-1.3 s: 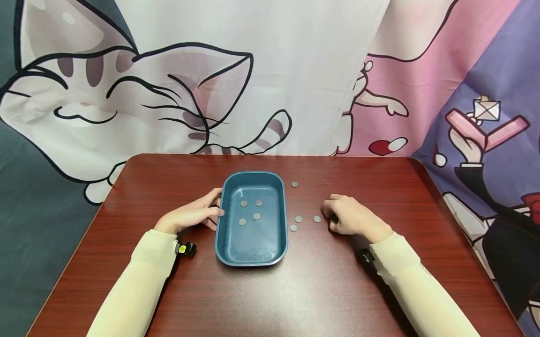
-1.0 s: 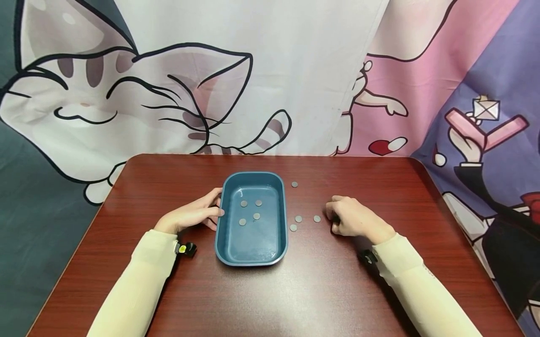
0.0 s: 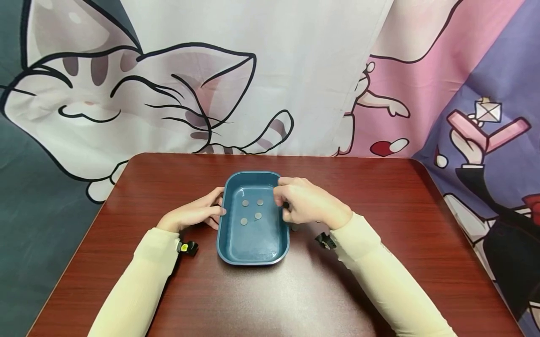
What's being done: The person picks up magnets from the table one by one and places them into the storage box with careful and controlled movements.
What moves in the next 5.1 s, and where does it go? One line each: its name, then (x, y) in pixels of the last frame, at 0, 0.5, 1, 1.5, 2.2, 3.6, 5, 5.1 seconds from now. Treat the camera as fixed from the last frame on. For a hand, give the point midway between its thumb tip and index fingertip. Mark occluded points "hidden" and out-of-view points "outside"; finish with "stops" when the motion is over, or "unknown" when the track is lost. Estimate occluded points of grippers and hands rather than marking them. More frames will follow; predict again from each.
left hand: (228, 201) (227, 200) (227, 200) (227, 200) (227, 200) (227, 201) (224, 215) (224, 220)
right hand: (286, 208) (243, 218) (235, 235) (239, 246) (241, 246) (237, 240) (315, 218) (317, 219)

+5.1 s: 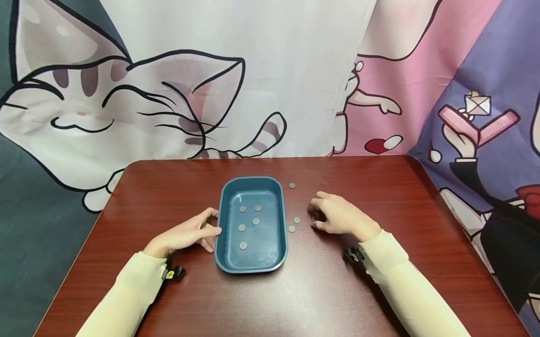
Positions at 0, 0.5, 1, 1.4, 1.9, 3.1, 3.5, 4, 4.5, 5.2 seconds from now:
right hand: (313, 219) (315, 219) (313, 222) (313, 226) (308, 224) (251, 217) (247, 224) (245, 230) (247, 238) (249, 237)

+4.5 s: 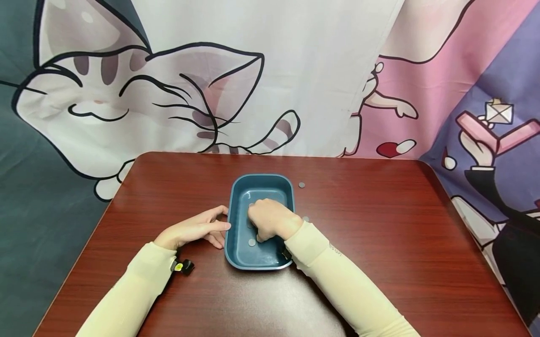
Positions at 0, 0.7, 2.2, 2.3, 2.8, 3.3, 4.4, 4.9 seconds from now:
right hand: (257, 235) (258, 234) (249, 217) (252, 215) (282, 210) (304, 214) (312, 226) (320, 232)

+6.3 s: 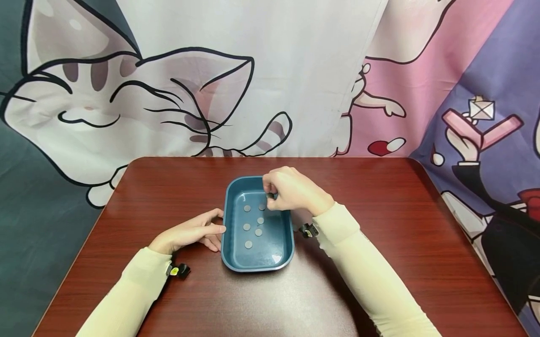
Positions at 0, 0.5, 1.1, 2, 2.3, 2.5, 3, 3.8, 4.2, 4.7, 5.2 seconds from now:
right hand: (270, 197) (253, 198) (251, 203) (250, 206) (249, 206) (249, 207) (244, 203) (274, 189) (292, 186) (294, 189) (301, 195)

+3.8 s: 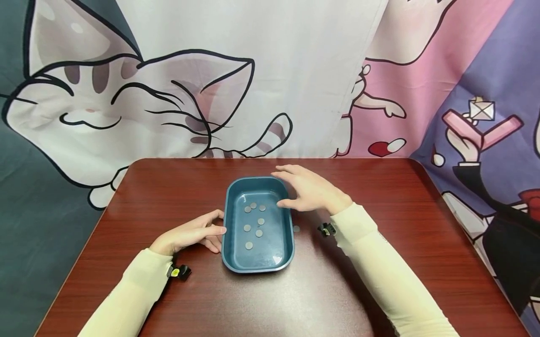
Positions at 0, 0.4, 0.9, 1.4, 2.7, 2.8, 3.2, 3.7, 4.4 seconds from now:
right hand: (274, 190) (293, 187) (295, 190) (302, 195) (299, 202) (293, 200) (267, 200) (246, 211) (242, 220)

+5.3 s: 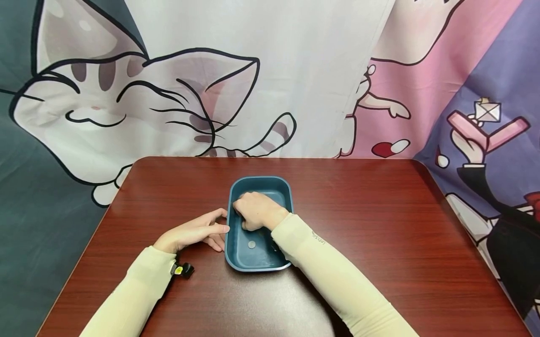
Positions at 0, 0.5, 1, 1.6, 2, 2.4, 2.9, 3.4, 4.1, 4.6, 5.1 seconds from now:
right hand: (243, 220) (241, 220) (236, 215) (248, 203) (280, 203) (295, 210) (298, 224) (299, 228) (298, 228) (302, 230) (305, 217)

